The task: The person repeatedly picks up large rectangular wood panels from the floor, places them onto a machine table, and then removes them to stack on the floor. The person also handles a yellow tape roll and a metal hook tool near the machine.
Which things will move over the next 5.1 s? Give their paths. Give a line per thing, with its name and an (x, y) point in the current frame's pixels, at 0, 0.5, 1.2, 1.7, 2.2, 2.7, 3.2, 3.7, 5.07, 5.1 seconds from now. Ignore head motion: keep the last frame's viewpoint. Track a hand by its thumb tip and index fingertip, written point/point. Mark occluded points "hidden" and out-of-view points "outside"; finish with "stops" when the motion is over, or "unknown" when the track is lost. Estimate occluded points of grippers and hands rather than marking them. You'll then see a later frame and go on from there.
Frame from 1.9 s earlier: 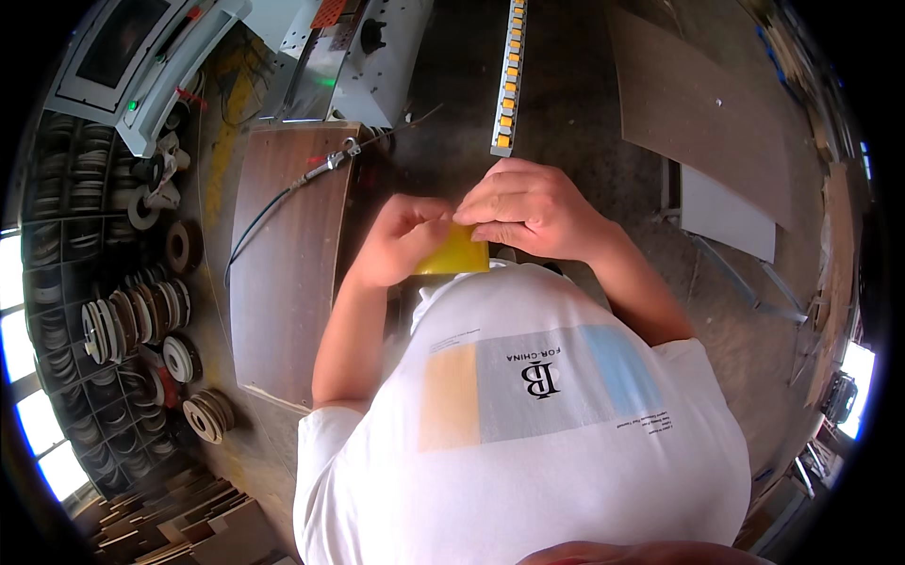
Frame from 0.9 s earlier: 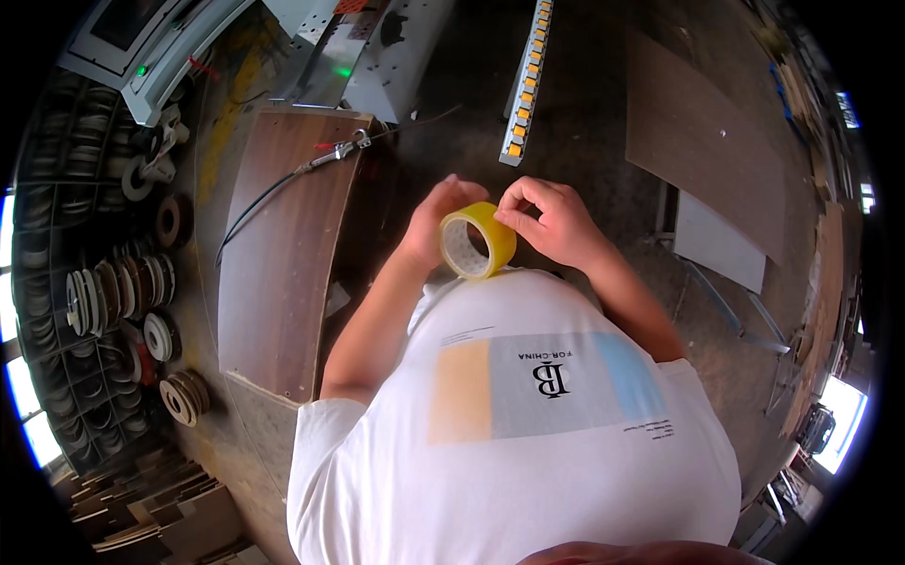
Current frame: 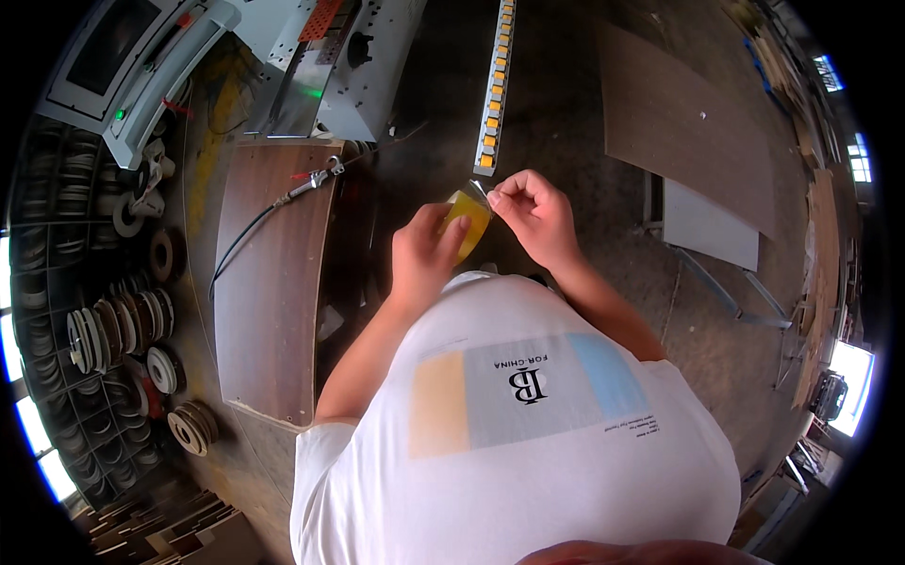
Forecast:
yellow tape roll: (465, 222) (455, 227) (429, 242) (450, 448) (474, 419) (394, 278) hidden hidden hidden hidden
metal air blow gun with long nozzle: (325, 174) (325, 174) (325, 174) (325, 174) (325, 174) (325, 174) (325, 174) (342, 153) (454, 135) (455, 135)
piece of clear tape: hidden hidden (468, 220) (627, 463) (649, 421) (491, 230) (464, 202) (460, 193) (464, 165) (465, 166)
left hand: (463, 221)/(455, 214) (472, 241)/(454, 218) (445, 248)/(428, 217) (494, 515)/(536, 511) (477, 464)/(477, 467) (392, 280)/(379, 267) (358, 220)/(359, 215) (332, 177)/(332, 172) (440, 174)/(440, 147) (441, 174)/(440, 147)
right hand: (491, 201)/(502, 198) (484, 213)/(482, 201) (489, 204)/(499, 203) (665, 448)/(712, 436) (676, 420)/(712, 390) (485, 221)/(491, 207) (463, 202)/(473, 192) (463, 207)/(477, 199) (466, 145)/(478, 133) (467, 149)/(480, 133)

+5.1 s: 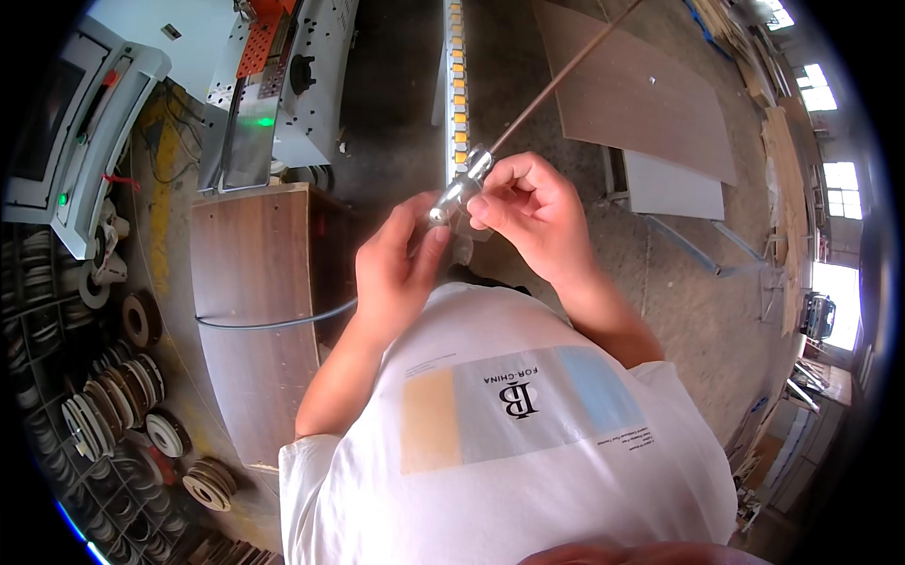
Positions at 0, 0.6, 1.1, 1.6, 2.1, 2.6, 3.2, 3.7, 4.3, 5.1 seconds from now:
metal air blow gun with long nozzle: (457, 191) (450, 200) (430, 201) (382, 205) (390, 203) (399, 208) (346, 185) (301, 214) stops
piece of clear tape: (478, 229) (478, 250) (468, 252) (457, 232) (448, 238) (455, 253) (464, 223) (462, 179) (388, 122) (390, 82)
black utility knife: (96, 103) (96, 103) (96, 103) (96, 103) (96, 103) (96, 103) (96, 103) (96, 103) (96, 103) (113, 70)
left hand: (443, 230)/(436, 199) (445, 237)/(436, 212) (426, 240)/(408, 220) (428, 242)/(388, 194) (430, 248)/(403, 200) (435, 253)/(408, 204) (346, 226)/(333, 205) (293, 243)/(285, 226) (169, 186)/(168, 185) (120, 91)/(118, 84)
right hand: (477, 210)/(488, 189) (491, 240)/(493, 208) (494, 225)/(486, 203) (471, 233)/(469, 207) (473, 225)/(473, 219) (480, 239)/(480, 232) (498, 222)/(489, 208) (496, 177)/(487, 163) (423, 125)/(414, 106) (423, 90)/(420, 72)

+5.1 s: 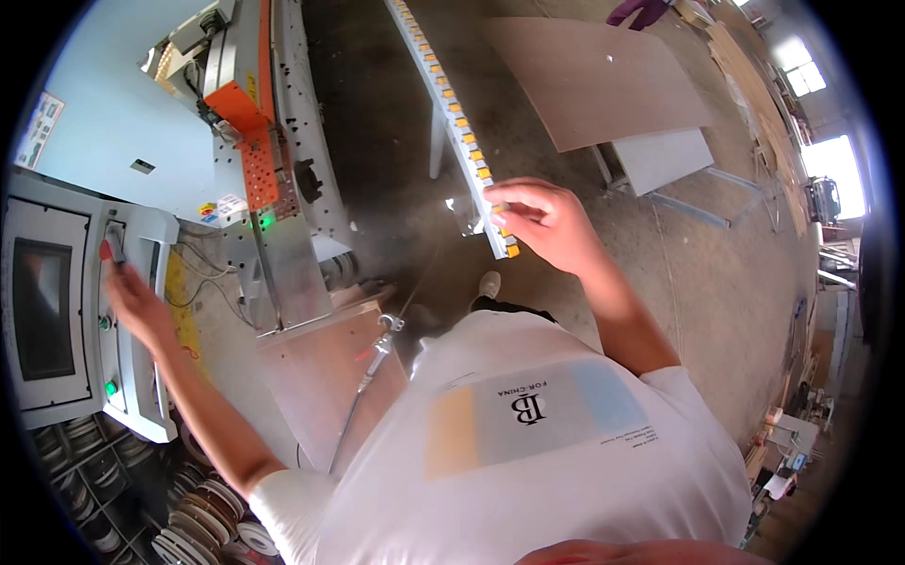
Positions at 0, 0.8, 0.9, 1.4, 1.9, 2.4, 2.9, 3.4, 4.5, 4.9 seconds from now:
metal air blow gun with long nozzle: (386, 338) (386, 338) (386, 338) (386, 338) (386, 338) (386, 338) (386, 338) (386, 338) (386, 315) (458, 233)
piece of clear tape: (467, 213) (508, 243) (509, 245) (496, 247) (496, 242) (498, 217) (468, 251) (419, 251) (511, 228) (483, 240)
black utility knife: (116, 246) (486, 262) (486, 264) (475, 276) (447, 261) (309, 266) (85, 266) (102, 278) stops
left hand: (136, 265)/(127, 255) (462, 274)/(454, 252) (464, 275)/(456, 254) (457, 282)/(448, 264) (427, 268)/(417, 254) (314, 274)/(308, 263) (90, 281)/(77, 276) (351, 316)/(343, 307) (386, 338)/(379, 337) (456, 256)/(459, 261)
right hand: (502, 217)/(492, 196) (522, 237)/(508, 218) (524, 238)/(510, 219) (519, 241)/(502, 224) (515, 251)/(500, 226) (525, 249)/(514, 205) (500, 266)/(486, 241) (437, 243)/(434, 222) (523, 227)/(522, 205) (504, 255)/(502, 208)

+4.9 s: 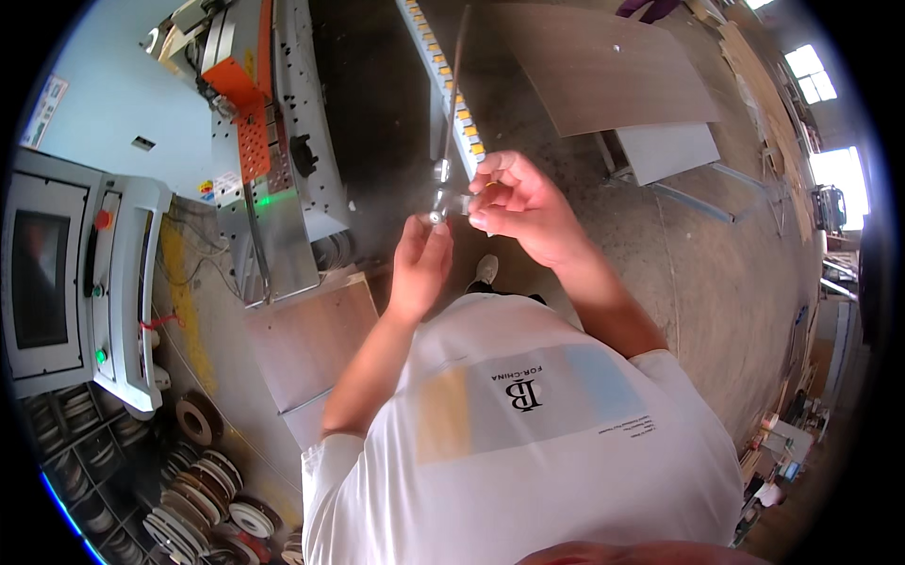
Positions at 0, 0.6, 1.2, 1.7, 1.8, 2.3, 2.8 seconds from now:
metal air blow gun with long nozzle: (440, 202) (464, 196) (459, 198) (451, 196) (454, 197) (459, 200) (459, 204)
left hand: (438, 226)/(442, 231) (463, 228)/(455, 226) (461, 230)/(454, 227) (457, 224)/(444, 221) (459, 226)/(445, 221) (463, 229)/(450, 221) unknown
right hand: (483, 221)/(482, 172) (480, 201)/(489, 173) (474, 209)/(484, 176) (479, 201)/(490, 179) (479, 198)/(489, 176) stops

